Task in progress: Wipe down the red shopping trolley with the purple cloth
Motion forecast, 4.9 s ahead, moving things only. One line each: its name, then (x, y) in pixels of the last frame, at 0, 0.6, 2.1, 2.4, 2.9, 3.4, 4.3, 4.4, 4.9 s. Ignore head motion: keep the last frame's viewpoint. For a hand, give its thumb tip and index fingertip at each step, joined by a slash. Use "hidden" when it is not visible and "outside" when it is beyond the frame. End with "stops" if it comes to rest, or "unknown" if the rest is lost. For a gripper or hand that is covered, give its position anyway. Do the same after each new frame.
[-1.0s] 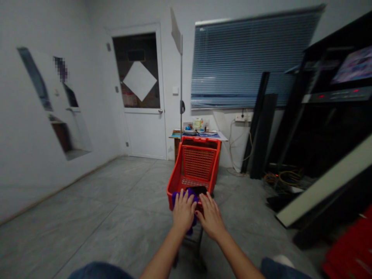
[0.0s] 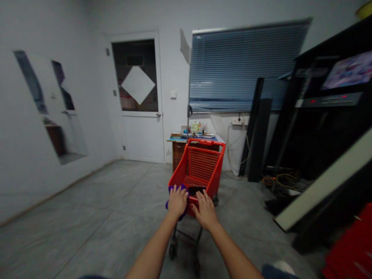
red shopping trolley: (198, 177) (200, 176) (210, 184) (213, 185) (215, 186) (214, 188) (217, 190) stops
purple cloth: (177, 199) (178, 196) (178, 204) (184, 209) (180, 206) (174, 202) (193, 200) (191, 202) (186, 199)
left hand: (186, 193)/(186, 190) (186, 192)/(187, 189) (182, 194)/(183, 191) (190, 197)/(190, 192) (184, 192)/(184, 190) (177, 190)/(178, 185) (199, 189)/(196, 182) (194, 188)/(192, 184) (195, 188)/(192, 185)
right hand: (192, 204)/(196, 193) (193, 203)/(197, 193) (202, 196)/(205, 186) (197, 198)/(204, 187) (199, 198)/(204, 186) (202, 191)/(207, 183) stops

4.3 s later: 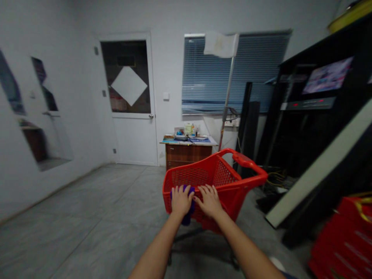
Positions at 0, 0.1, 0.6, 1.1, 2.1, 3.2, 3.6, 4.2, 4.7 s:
red shopping trolley: (209, 192) (210, 192) (211, 193) (211, 193) (198, 195) (188, 195) stops
purple cloth: (186, 204) (184, 206) (179, 203) (178, 201) (189, 203) (195, 197) (186, 196) (188, 198) (182, 194)
left hand: (192, 192)/(189, 185) (187, 191)/(185, 187) (188, 191)/(185, 188) (186, 190)/(186, 187) (191, 193)/(191, 186) (196, 190)/(195, 180) (190, 189)/(190, 180) (193, 190)/(192, 181) (188, 187)/(186, 180)
right hand: (194, 196)/(198, 187) (195, 196)/(198, 187) (194, 196)/(198, 187) (199, 198)/(206, 186) (200, 195)/(205, 183) (201, 191)/(207, 178) (198, 191)/(205, 178) (214, 186)/(222, 175) (216, 185)/(227, 172)

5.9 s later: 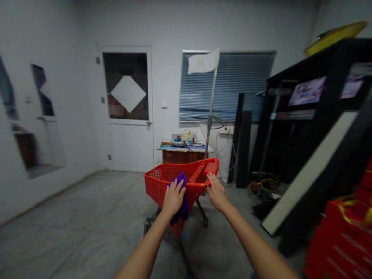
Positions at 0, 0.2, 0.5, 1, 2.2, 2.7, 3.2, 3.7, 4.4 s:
red shopping trolley: (181, 193) (181, 192) (183, 194) (187, 192) stops
purple cloth: (180, 199) (189, 199) (180, 203) (175, 203) (167, 196) (179, 190) (184, 189) (183, 187) (180, 192)
left hand: (184, 188)/(184, 180) (191, 191)/(192, 180) (181, 185)/(183, 179) (175, 183)/(180, 180) (176, 186)/(176, 178) (187, 182)/(187, 174) (192, 180)/(192, 173) (190, 181)/(191, 173) (187, 179)/(188, 172)
right hand: (205, 184)/(206, 174) (203, 185)/(206, 174) (196, 189)/(205, 176) (198, 188)/(202, 175) (206, 185)/(208, 174) (203, 186)/(205, 175) (200, 189)/(203, 177) (200, 190)/(203, 178) (209, 189)/(214, 176)

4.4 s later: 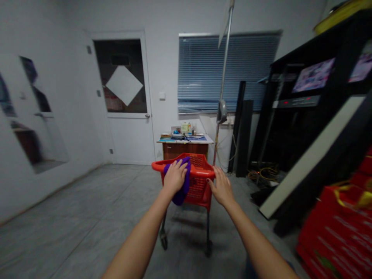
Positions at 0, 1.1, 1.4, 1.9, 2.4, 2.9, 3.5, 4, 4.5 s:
red shopping trolley: (187, 184) (188, 184) (189, 183) (190, 183) (190, 185) (191, 185) (193, 185) stops
purple cloth: (180, 181) (174, 178) (183, 187) (182, 187) (170, 184) (170, 187) (168, 188) (168, 180) (171, 183)
left hand: (186, 169)/(187, 163) (178, 169)/(180, 163) (189, 176)/(191, 169) (185, 178)/(188, 169) (173, 171)/(176, 166) (170, 170)/(174, 165) (167, 170)/(170, 166) (174, 196)/(178, 185) (186, 183)/(186, 174)
right hand: (208, 178)/(213, 166) (191, 188)/(196, 170) (192, 188)/(196, 171) (204, 173)/(201, 168) (194, 177)/(195, 171) (191, 177)/(193, 171) (183, 177)/(185, 171) (189, 178)/(186, 176) (198, 182)/(198, 180)

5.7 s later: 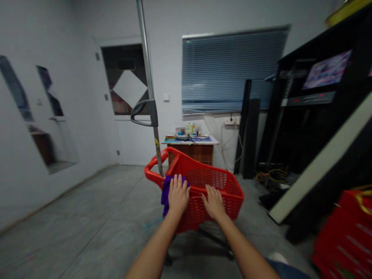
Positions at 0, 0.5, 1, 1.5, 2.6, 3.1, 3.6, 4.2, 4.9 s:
red shopping trolley: (196, 192) (196, 191) (196, 191) (195, 191) (191, 186) (189, 186) stops
purple cloth: (172, 193) (169, 190) (167, 187) (180, 195) (188, 193) (190, 196) (185, 193) (183, 193) (193, 196)
left hand: (188, 187)/(188, 180) (183, 186)/(182, 179) (177, 183)/(177, 176) (184, 187)/(185, 180) (193, 192)/(195, 185) (198, 196)/(199, 188) (193, 194)/(195, 187) (201, 196)/(201, 185) (203, 200)/(205, 190)
right hand: (202, 194)/(207, 185) (202, 193)/(206, 184) (201, 198)/(204, 186) (199, 199)/(203, 186) (203, 203)/(209, 191) (200, 206)/(205, 192) (201, 207)/(206, 194) (205, 209)/(209, 196) (208, 209)/(209, 196)

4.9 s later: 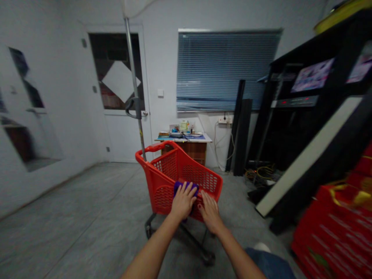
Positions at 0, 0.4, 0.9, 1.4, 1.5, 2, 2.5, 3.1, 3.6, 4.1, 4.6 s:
purple cloth: (185, 193) (178, 190) (172, 186) (171, 193) (172, 189) (171, 200) (170, 203) (162, 203) (160, 209) (168, 209) (161, 210)
left hand: (195, 197)/(197, 188) (190, 194)/(190, 185) (183, 190)/(183, 183) (179, 190)/(180, 183) (182, 193)/(183, 186) (177, 189)/(178, 183) (176, 201)/(179, 194) (173, 202)/(176, 197) (179, 204)/(176, 192) (170, 199)/(170, 191) (164, 201)/(165, 192)
right hand: (199, 205)/(201, 193) (200, 209)/(205, 195) (193, 210)/(196, 196) (200, 201)/(201, 191) (200, 198)/(201, 189) (199, 200)/(201, 192) (198, 197)/(197, 193) (189, 203)/(191, 194) (185, 201)/(185, 196) stops

